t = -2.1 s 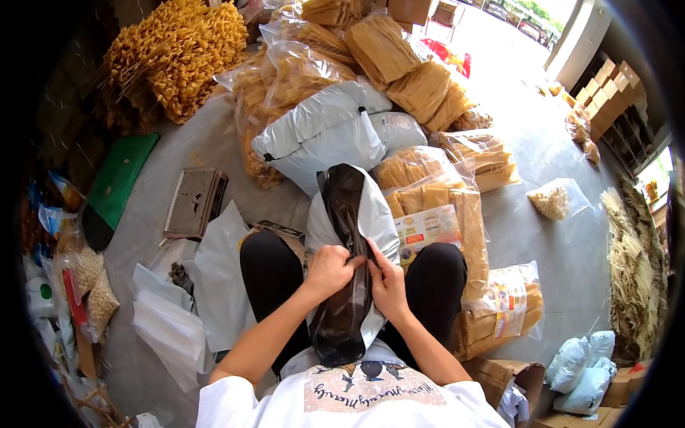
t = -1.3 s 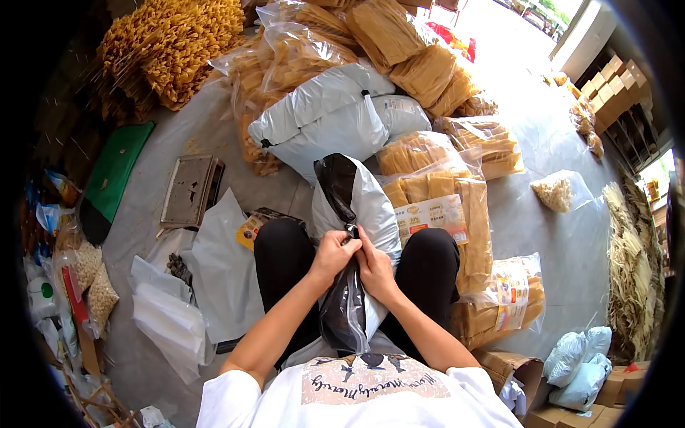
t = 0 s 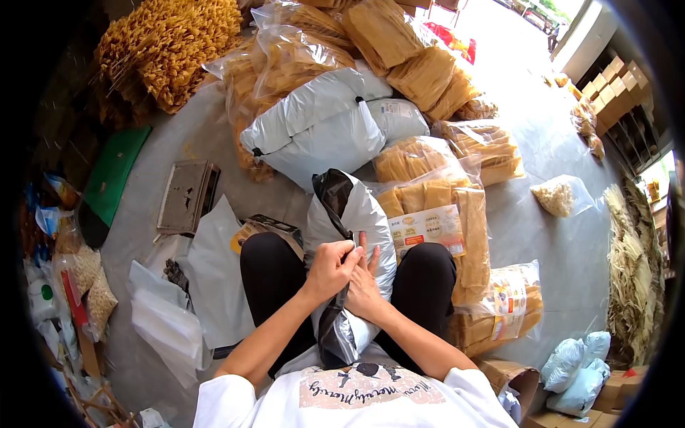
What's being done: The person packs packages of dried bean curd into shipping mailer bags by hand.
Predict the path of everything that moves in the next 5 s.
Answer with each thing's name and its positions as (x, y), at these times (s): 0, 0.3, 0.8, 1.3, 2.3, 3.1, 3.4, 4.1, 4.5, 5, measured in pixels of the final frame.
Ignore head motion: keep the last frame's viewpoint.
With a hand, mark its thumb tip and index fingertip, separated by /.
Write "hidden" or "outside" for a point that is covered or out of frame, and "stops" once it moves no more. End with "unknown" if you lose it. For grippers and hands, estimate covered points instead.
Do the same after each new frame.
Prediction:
thin clear adhesive backing strip: hidden hidden hidden hidden hidden hidden hidden hidden (371, 195) (385, 186)
left hand: (360, 247)/(344, 261) (379, 249)/(371, 254) (376, 246)/(364, 252) (379, 262)/(378, 258) (385, 268)/(383, 266) (379, 262)/(377, 265) stops
right hand: (340, 281)/(332, 257) (338, 276)/(332, 254) (370, 286)/(363, 266) (394, 299)/(374, 281) (338, 213)/(347, 209) (374, 195)/(386, 192) (390, 185)/(386, 188) (374, 206)/(380, 202) (375, 200)/(375, 195) (394, 187)/(392, 194)

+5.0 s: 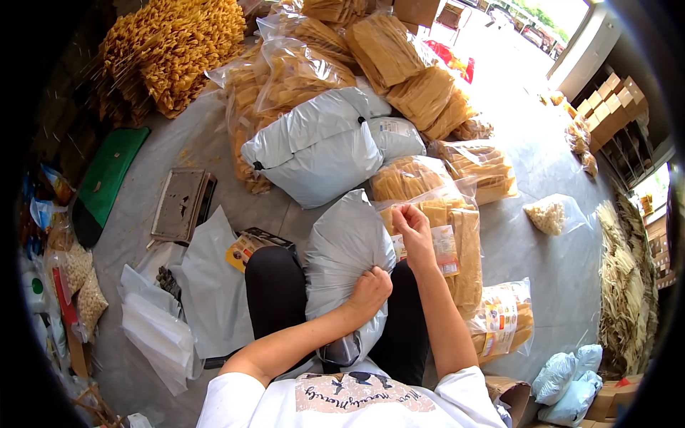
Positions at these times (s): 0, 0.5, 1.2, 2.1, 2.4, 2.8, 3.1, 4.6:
stuffed gray mailer bag: (347, 274) (347, 273) (346, 276) (354, 295) (350, 289) stops
thin clear adhesive backing strip: (385, 208) hidden hidden hidden hidden hidden hidden (421, 354)
left hand: (377, 281)/(376, 284) (379, 280)/(378, 283) (377, 279)/(378, 279) (350, 333)/(344, 334) (370, 342)/(367, 338) (372, 343)/(368, 338) (372, 349)/(374, 341) (368, 350)/(371, 344)
right hand: (394, 209)/(392, 216) (384, 215)/(396, 213) (364, 225)/(375, 227) (337, 354)/(335, 328) (326, 357)/(325, 345) (354, 366)/(348, 354) (360, 365)/(355, 354) (483, 330)/(477, 330)

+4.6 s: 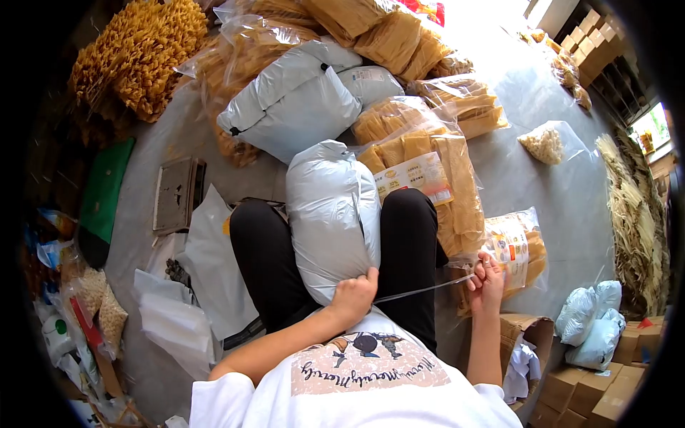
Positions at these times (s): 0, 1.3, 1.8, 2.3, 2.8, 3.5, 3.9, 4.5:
stuffed gray mailer bag: (333, 221) (384, 221) (338, 223) (325, 230) (297, 212) (295, 165) (305, 159) (295, 159)
left hand: (368, 290)/(370, 283) (423, 288)/(444, 251) (360, 284)/(344, 235) (275, 227)/(292, 226) (256, 226)/(275, 220) (311, 182)/(273, 196) (282, 173)/(260, 139) (263, 172)/(241, 136)
right hand: (488, 254)/(481, 254) (566, 349)/(579, 352) (551, 277)/(554, 269) (358, 220)/(366, 204) (317, 180)/(317, 171) (328, 174)/(349, 157) (331, 134)/(345, 126) (353, 136)/(371, 121)

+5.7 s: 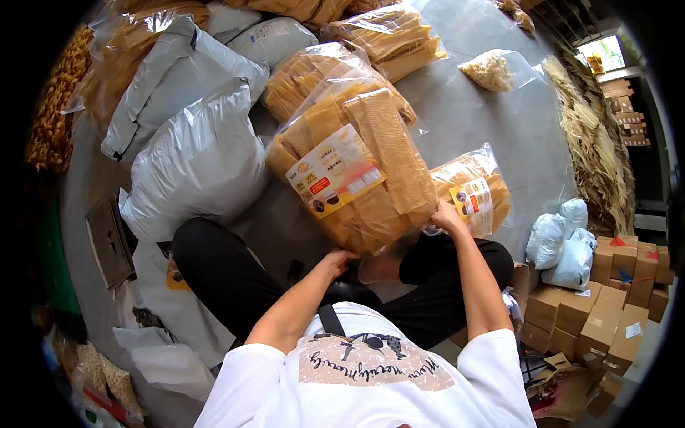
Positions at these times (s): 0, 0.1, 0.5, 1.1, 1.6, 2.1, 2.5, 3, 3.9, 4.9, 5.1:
labeled clear package of dried bean curd: (353, 171) (351, 171) (367, 205) (422, 179) (345, 232) (345, 246) stops
gray mailer bag with black lining: (171, 305) (171, 305) (171, 305) (171, 305) (171, 305) (191, 296) (191, 295) (191, 296) (60, 260) (412, 128) (461, 56)
left hand: (356, 259)/(353, 248) (355, 256)/(353, 247) (306, 281)/(303, 277) unknown
right hand: (429, 218)/(432, 204) (431, 215)/(431, 212) (470, 201)/(461, 214) (591, 293)/(610, 296) (431, 371)/(433, 364) (485, 375)/(472, 361) (552, 297)/(548, 274) outside unknown

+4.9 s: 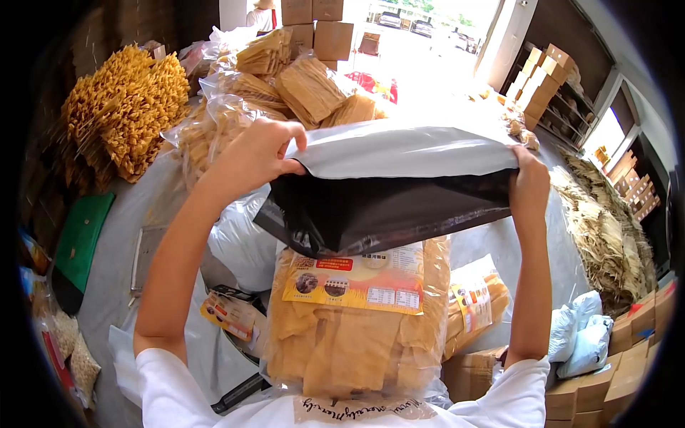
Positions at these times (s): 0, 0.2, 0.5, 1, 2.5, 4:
gray mailer bag with black lining: (391, 184) (420, 165) (461, 147) (438, 123) (388, 207) (390, 212)
left hand: (299, 167)/(291, 153) (295, 101)/(288, 93) (378, 167)/(363, 107) (320, 83)/(325, 78) (301, 206)/(296, 212) (299, 233)/(299, 228)
right hand: (522, 169)/(512, 148) (532, 127)/(522, 111) (538, 105)/(519, 76) (534, 126)/(532, 119) (485, 237)/(481, 219) (455, 254)/(458, 248)

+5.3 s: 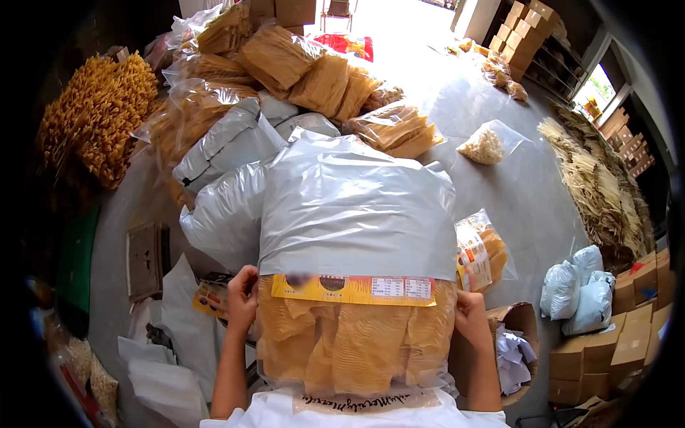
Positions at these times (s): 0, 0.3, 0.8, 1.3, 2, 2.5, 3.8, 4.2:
labeled clear package of dried bean curd: (355, 300) (355, 300) (355, 300) (355, 300) (438, 306) (363, 250) (309, 288) (295, 324)
gray mailer bag with black lining: (358, 210) (357, 205) (353, 211) (343, 262) (407, 281) (359, 246) (308, 269) (298, 317)
left hand: (260, 281)/(260, 277) (255, 270)/(256, 256) (255, 272)/(258, 270) (256, 369)/(250, 367) (377, 175)/(403, 167) (236, 148)/(240, 142) (271, 238)/(273, 238) (241, 244)/(245, 244)
right hand: (449, 306)/(445, 298) (457, 281)/(458, 260) (461, 278)/(459, 275) (442, 364)/(448, 363) (554, 285)/(537, 269) (502, 187)/(487, 181) (360, 314)/(368, 322) (352, 359)/(367, 371)

